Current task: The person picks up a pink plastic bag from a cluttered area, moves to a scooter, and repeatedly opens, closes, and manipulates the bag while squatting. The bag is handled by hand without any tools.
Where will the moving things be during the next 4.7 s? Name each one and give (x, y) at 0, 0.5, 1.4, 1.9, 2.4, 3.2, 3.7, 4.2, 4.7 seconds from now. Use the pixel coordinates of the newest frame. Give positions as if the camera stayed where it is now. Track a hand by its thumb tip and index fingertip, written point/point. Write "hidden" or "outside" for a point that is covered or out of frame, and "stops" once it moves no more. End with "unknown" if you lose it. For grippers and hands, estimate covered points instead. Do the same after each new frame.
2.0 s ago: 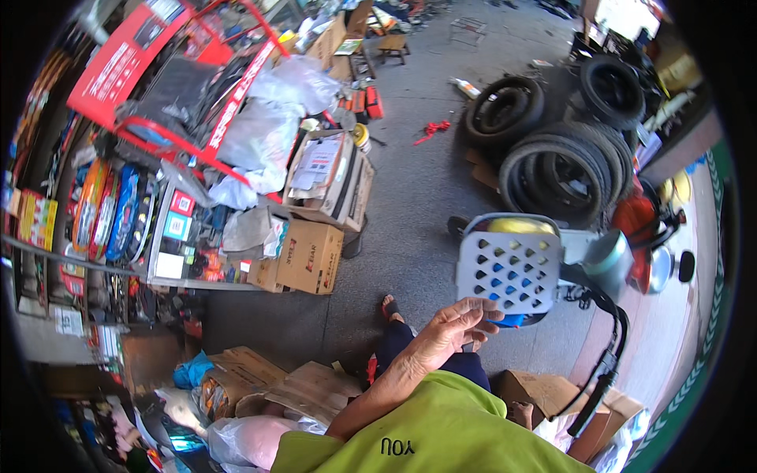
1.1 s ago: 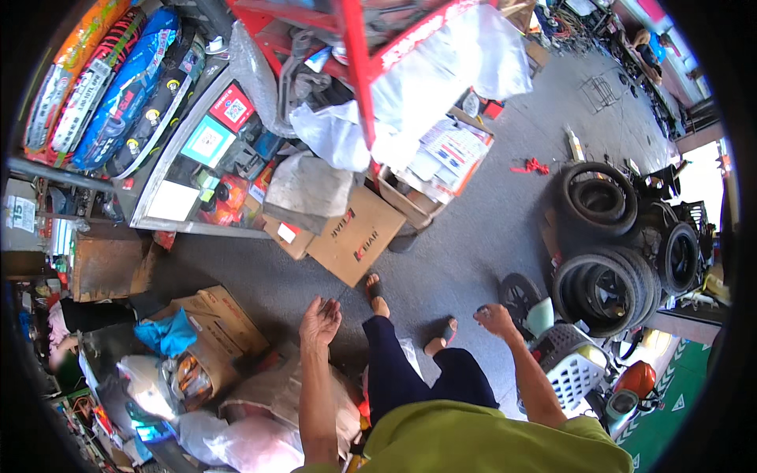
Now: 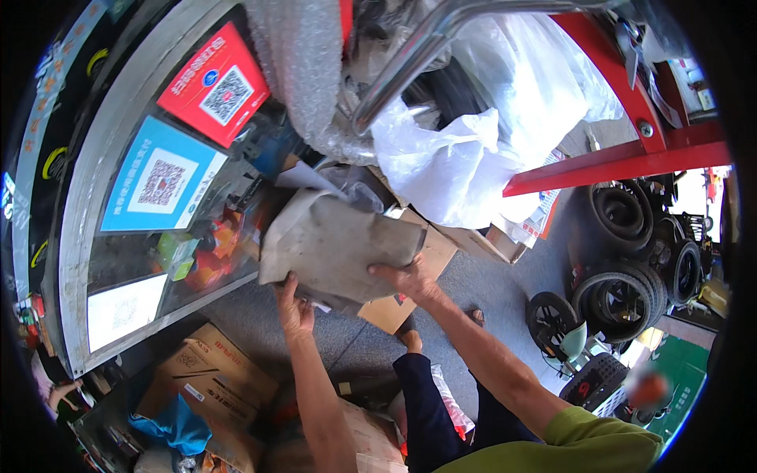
pink translucent plastic bag: (352, 189) (352, 189) (352, 189) (352, 189) (352, 189) (362, 224) (374, 241) (480, 389) (570, 394)
gray cloth with flat cardboard stack: (337, 248) (352, 358) (399, 293) stops
printed cardboard box with flaps: (325, 192) (325, 192) (334, 218) (338, 228) (352, 235) (356, 249) (338, 259) (331, 224) (345, 214)
left hand: (293, 277)/(283, 267) (341, 377)/(343, 375) (349, 245)/(284, 246) (342, 251)/(278, 252) (352, 297)/(325, 264) (357, 318)/(356, 312) (345, 301)/(329, 281) (323, 275)/(316, 268) (409, 360)/(403, 355)
right hand: (371, 271)/(374, 250) (397, 358)/(389, 344) (364, 246)/(364, 183) (356, 270)/(362, 213) (354, 255)/(391, 204) (385, 234)/(386, 217) (415, 273)/(421, 262) (479, 398)/(489, 380) (544, 396)/(547, 382)

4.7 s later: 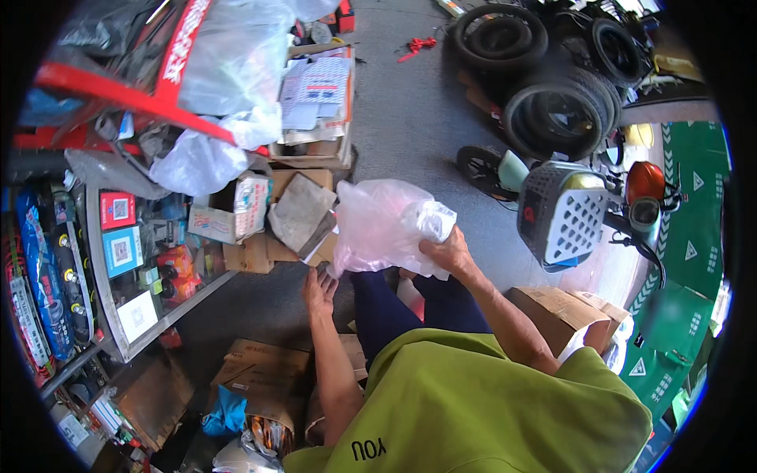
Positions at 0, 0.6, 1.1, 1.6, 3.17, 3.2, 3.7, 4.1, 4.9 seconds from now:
pink translucent plastic bag: (390, 227) (516, 249) (571, 313) (610, 359) (691, 298) (692, 298) (696, 293) (690, 278) (694, 250)
left hand: (310, 268)/(315, 268) (360, 336)/(361, 337) (356, 225)/(349, 226) (565, 193)/(555, 176) (648, 316)/(646, 302) (646, 312)/(643, 298) (666, 254)/(661, 237) (660, 254)/(662, 242) (671, 230)/(669, 228)
right hand: (422, 241)/(425, 226) (515, 268)/(522, 251) (533, 330)/(533, 337) (571, 366)/(568, 368) (658, 288)/(654, 281) (658, 289)/(654, 281) (661, 291)/(661, 282) (661, 278)/(656, 279) (671, 244)/(676, 245)

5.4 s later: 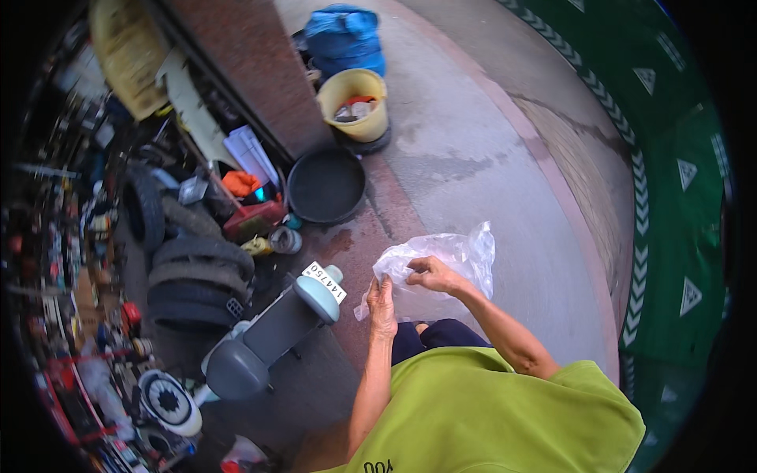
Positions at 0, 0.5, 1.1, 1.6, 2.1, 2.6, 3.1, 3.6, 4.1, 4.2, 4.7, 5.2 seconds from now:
pink translucent plastic bag: (435, 266) (372, 230) (377, 247) (412, 295) (411, 310) (408, 303) (406, 280) (402, 266) (401, 266) (402, 267) (380, 260) (358, 260)
clear plastic jar: (284, 240) (284, 240) (284, 240) (284, 240) (289, 243) (339, 243) stops
left hand: (384, 276)/(388, 269) (363, 247)/(367, 241) (407, 236)/(383, 248) (431, 301)/(434, 302) (433, 309)/(435, 311) (428, 306)/(432, 304) (415, 292)/(417, 291) (405, 272)/(401, 285) (411, 274)/(408, 286) (409, 276)/(406, 287) (372, 264)/(368, 276) (376, 280)/(380, 297)
right hand: (407, 279)/(403, 269) (356, 218)/(356, 233) (374, 236)/(366, 231) (341, 245)/(339, 239) (289, 238)/(286, 238) (347, 238)/(345, 239) (402, 280)/(401, 287) (379, 282)/(374, 284) (374, 265)/(362, 276) (384, 266)/(368, 281) (361, 267)/(355, 273) (329, 250)/(325, 249)

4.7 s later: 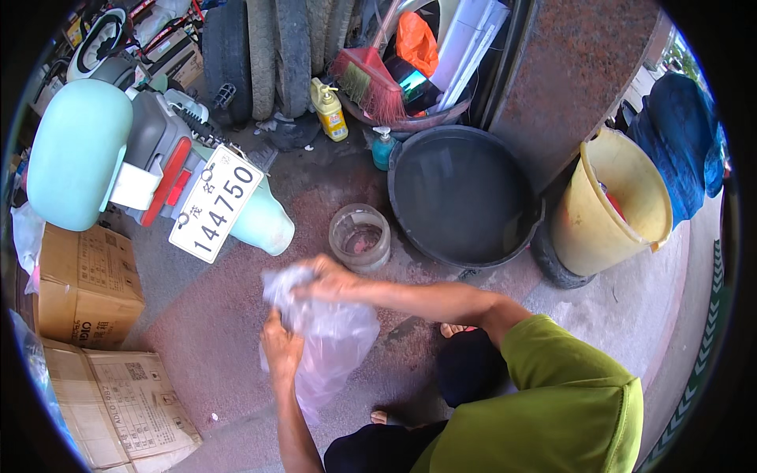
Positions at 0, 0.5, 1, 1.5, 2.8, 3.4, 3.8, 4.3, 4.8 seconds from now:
pink translucent plastic bag: (319, 335) (333, 283) (342, 287) (339, 271) (326, 232) (332, 237) (332, 237) (333, 237) (353, 224)
left hand: (307, 318)/(285, 311) (277, 327)/(258, 335) (301, 321)/(277, 305) (308, 280)/(267, 247) (316, 284)/(303, 273) (317, 304)/(310, 301) (301, 289)/(295, 286) (227, 335)/(240, 336) (362, 272)/(331, 270)
right hand: (294, 294)/(282, 281) (342, 223)/(346, 218) (349, 242)/(349, 234) (352, 232)/(351, 231) (375, 242)/(377, 240) (368, 260)/(371, 253) (359, 266)/(360, 254) (365, 267)/(366, 256) (359, 269)/(355, 255)

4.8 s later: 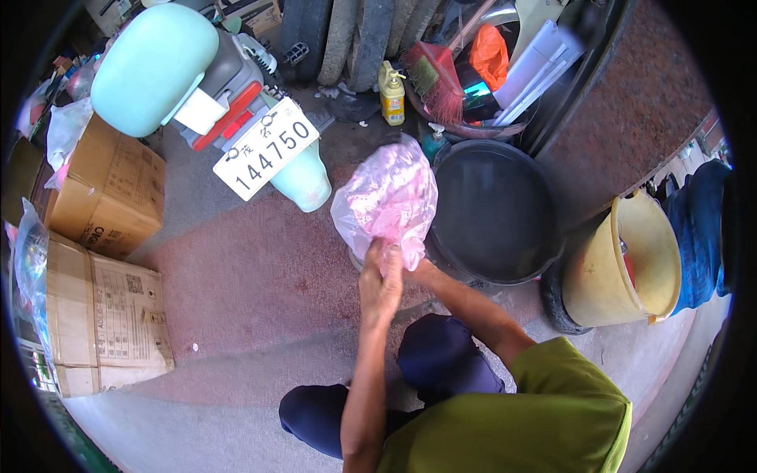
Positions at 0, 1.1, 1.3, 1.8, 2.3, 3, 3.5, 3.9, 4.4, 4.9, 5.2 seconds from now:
pink translucent plastic bag: (386, 203) (360, 216) (357, 215) (373, 216) (380, 218) (377, 227) (379, 230) (374, 228) (376, 217) (372, 208) (374, 205)
left hand: (383, 246)/(354, 238) (342, 256)/(343, 257) (336, 236)/(326, 231) (349, 252)/(342, 242) (353, 257)/(348, 240) (352, 268)/(342, 249) (350, 243)/(332, 212) (357, 245)/(318, 244) (349, 248)/(335, 250) (352, 249)/(353, 250) (349, 247)/(350, 250)
right hand: (378, 247)/(378, 234) (414, 203)/(431, 196) (391, 205)/(407, 210) (417, 200)/(424, 198) (382, 177)/(405, 152) (372, 179)/(377, 172) (364, 186)/(374, 174) (343, 167)/(351, 163) (396, 174)/(396, 160) (381, 155)/(388, 140) (400, 256)/(423, 208)

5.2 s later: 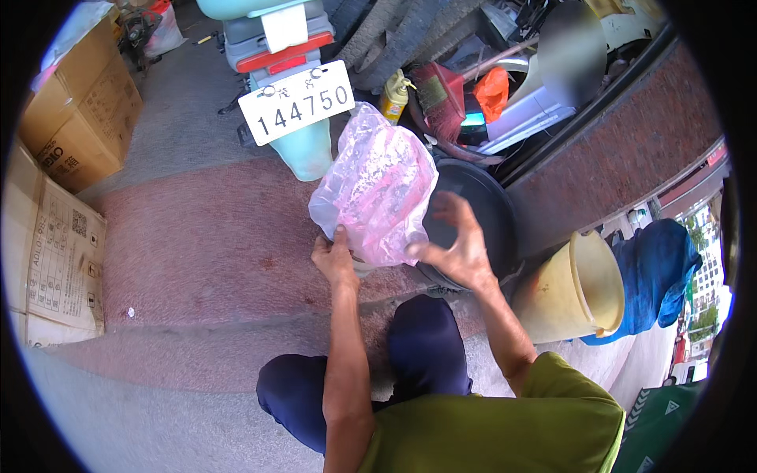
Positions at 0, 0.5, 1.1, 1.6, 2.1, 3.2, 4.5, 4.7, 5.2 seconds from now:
pink translucent plastic bag: (376, 189) (386, 179) (374, 178) (376, 182) (371, 177) (354, 169) (375, 193) (384, 195) (364, 204)
left hand: (342, 225)/(341, 228) (326, 234)/(332, 237) (382, 234)/(369, 215) (375, 233)/(370, 223) (378, 211)/(374, 209) (334, 199)/(353, 198) (383, 222)/(376, 209) (367, 200)/(354, 191) (333, 193)/(359, 183)
right hand: (417, 233)/(441, 197) (429, 199)/(430, 192) (420, 230)/(434, 197) (436, 202)/(439, 199) (402, 223)/(408, 214) (346, 217)/(343, 204) (400, 190)/(395, 188) (412, 197)/(406, 191) (356, 212)/(351, 189)

